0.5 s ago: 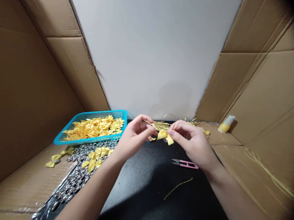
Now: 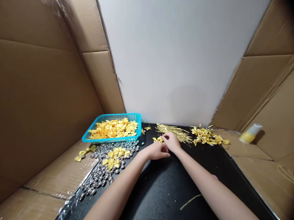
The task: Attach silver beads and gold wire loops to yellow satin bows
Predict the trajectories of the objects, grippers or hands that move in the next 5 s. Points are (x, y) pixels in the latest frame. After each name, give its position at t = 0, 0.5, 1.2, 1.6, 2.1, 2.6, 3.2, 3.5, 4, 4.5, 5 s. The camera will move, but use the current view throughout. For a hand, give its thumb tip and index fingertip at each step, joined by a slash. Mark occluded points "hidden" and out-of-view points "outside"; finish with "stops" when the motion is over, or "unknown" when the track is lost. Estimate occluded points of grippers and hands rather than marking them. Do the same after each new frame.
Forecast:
yellow satin bow with gold loop and bead: (148, 128) (153, 130) (173, 135) (177, 141) (179, 141) (180, 146) (181, 145) (183, 140) (184, 140) (188, 140) (187, 143)
yellow satin bow with gold loop and bead: (143, 131) (143, 131) (143, 131) (143, 131) (143, 131) (143, 131) (143, 131) (143, 131) (148, 131) (153, 131) (176, 143)
left hand: (166, 155)/(165, 154) (154, 143)/(152, 143) (178, 143)/(183, 126) (175, 136)/(188, 128) (176, 146)/(185, 130) (182, 148)/(185, 130) (180, 146)/(180, 129) unknown
right hand: (161, 135)/(162, 134) (145, 125)/(146, 122) (179, 134)/(173, 135) (186, 141)/(182, 137) (189, 139)/(194, 142) (188, 140)/(191, 146) (188, 138)/(193, 144) (188, 130)/(190, 137) (187, 129)/(187, 134) (193, 128)/(192, 133) (192, 130)/(191, 136)

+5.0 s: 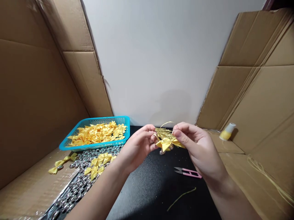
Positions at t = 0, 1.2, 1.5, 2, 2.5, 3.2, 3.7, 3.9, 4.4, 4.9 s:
yellow satin bow with gold loop and bead: (169, 144) (177, 149) (171, 150) (175, 149) (175, 150) (171, 148) (146, 141) hidden hidden hidden
yellow satin bow with gold loop and bead: (159, 144) (155, 141) (155, 139) (156, 138) (159, 139) (147, 138) (142, 142) (137, 134) hidden hidden
left hand: (156, 132)/(154, 131) (157, 134)/(155, 129) (157, 136)/(156, 132) (155, 133)/(152, 133) (163, 143)/(166, 145) (154, 134)/(153, 141) (144, 143)/(143, 143) (141, 137)/(139, 135) (145, 141)/(138, 129) (146, 146)/(146, 136)
right hand: (174, 131)/(174, 136) (165, 143)/(163, 141) (156, 149)/(157, 149) (157, 147)/(161, 150) (157, 152)/(163, 155) (157, 138)/(160, 141) (147, 135)/(148, 133) (140, 130)/(142, 128) (146, 135)/(147, 131) (155, 133)/(157, 129)

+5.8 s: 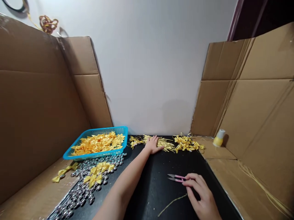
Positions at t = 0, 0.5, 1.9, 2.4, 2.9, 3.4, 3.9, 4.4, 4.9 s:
gold wire piece: (172, 202) (172, 202) (172, 202) (172, 202) (172, 202) (172, 202) (165, 209) (163, 206) (165, 195)
gold wire piece: hidden hidden (153, 179) (151, 173) (155, 174) (144, 172) stops
bundle of gold wires: (161, 144) (160, 152) (158, 152) stops
left hand: (163, 147)/(161, 139) (165, 155)/(159, 143) (154, 169)/(154, 170) (142, 163)/(141, 165) (145, 165)/(143, 168) (142, 169)/(141, 163) outside/(162, 202) (167, 215)/(165, 210) (161, 194)/(161, 202)
right hand: (188, 186)/(184, 186) (191, 180)/(187, 183) (154, 186)/(154, 198) (164, 182)/(164, 193) (174, 171)/(174, 178) (186, 192)/(189, 196) (169, 208)/(170, 207) (169, 203)/(169, 208) (174, 208)/(172, 202)

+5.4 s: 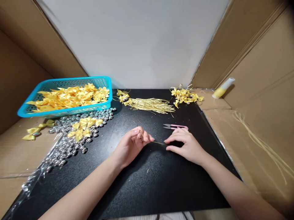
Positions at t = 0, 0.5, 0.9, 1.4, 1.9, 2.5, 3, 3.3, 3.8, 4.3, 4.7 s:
pink thread snips: (177, 127) (173, 127) (166, 138) (163, 141) stops
gold wire piece: (155, 142) (149, 135) (149, 133) (155, 131) (155, 131) (157, 133) (157, 133) (158, 134) stops
left hand: (142, 130)/(137, 140) (150, 135)/(152, 139) (153, 135)/(150, 135) (157, 135)/(154, 136) (161, 137)/(157, 138) stops
right hand: (167, 146)/(166, 144) (175, 127)/(175, 126) (170, 138)/(168, 149) (165, 143)/(164, 152) (166, 141)/(163, 151) (166, 140)/(164, 150) (166, 140)/(166, 152) (167, 139)/(166, 151) (166, 140)/(164, 151) stops

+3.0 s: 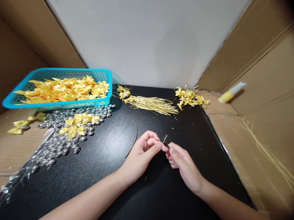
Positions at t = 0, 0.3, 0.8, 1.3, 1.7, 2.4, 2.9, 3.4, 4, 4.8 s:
pink thread snips: (168, 147) (168, 146) (167, 145) (167, 146) (167, 146) (166, 146) (185, 125) (193, 124) (194, 125) (195, 127)
gold wire piece: (163, 142) (163, 143) (162, 142) (162, 143) (162, 143) (161, 143) (149, 132) (132, 137) (127, 138) hidden
left hand: (165, 143)/(159, 143) (163, 143)/(158, 142) (163, 143)/(158, 143) (165, 144)/(159, 144) (164, 143)/(159, 143) (165, 143)/(159, 143) (152, 134)/(146, 134) (134, 126)/(128, 124) (121, 117)/(117, 117) (155, 187)/(156, 190)
right hand: (169, 146)/(167, 159) (170, 145)/(168, 157) (169, 146)/(165, 157) (169, 147)/(166, 158) (169, 148)/(166, 158) (168, 147)/(167, 158) (186, 130)/(183, 128) (191, 124)/(191, 123) (181, 128)/(180, 121) (138, 150)/(143, 144)

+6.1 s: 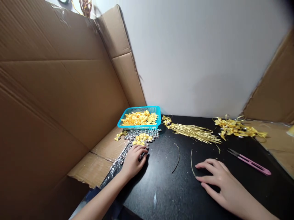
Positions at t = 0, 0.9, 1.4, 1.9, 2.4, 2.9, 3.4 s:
gold wire piece: (192, 164) (192, 164) (220, 170) (219, 163) (213, 159) (207, 156) (212, 175)
plain yellow satin bow: hidden hidden (164, 139) (185, 150) (185, 153) (190, 160) (192, 158)
left hand: (145, 154)/(148, 153) (150, 136)/(150, 137) (164, 141)/(162, 142) (201, 164)/(191, 159) (205, 165)/(188, 163) (204, 169)/(195, 170) (193, 156)/(196, 167)
right hand: (202, 181)/(195, 181) (246, 187)/(237, 188) (225, 185)/(231, 192) (220, 168)/(224, 176) (201, 166)/(201, 172) (202, 167)/(200, 168) (206, 164)/(203, 162)

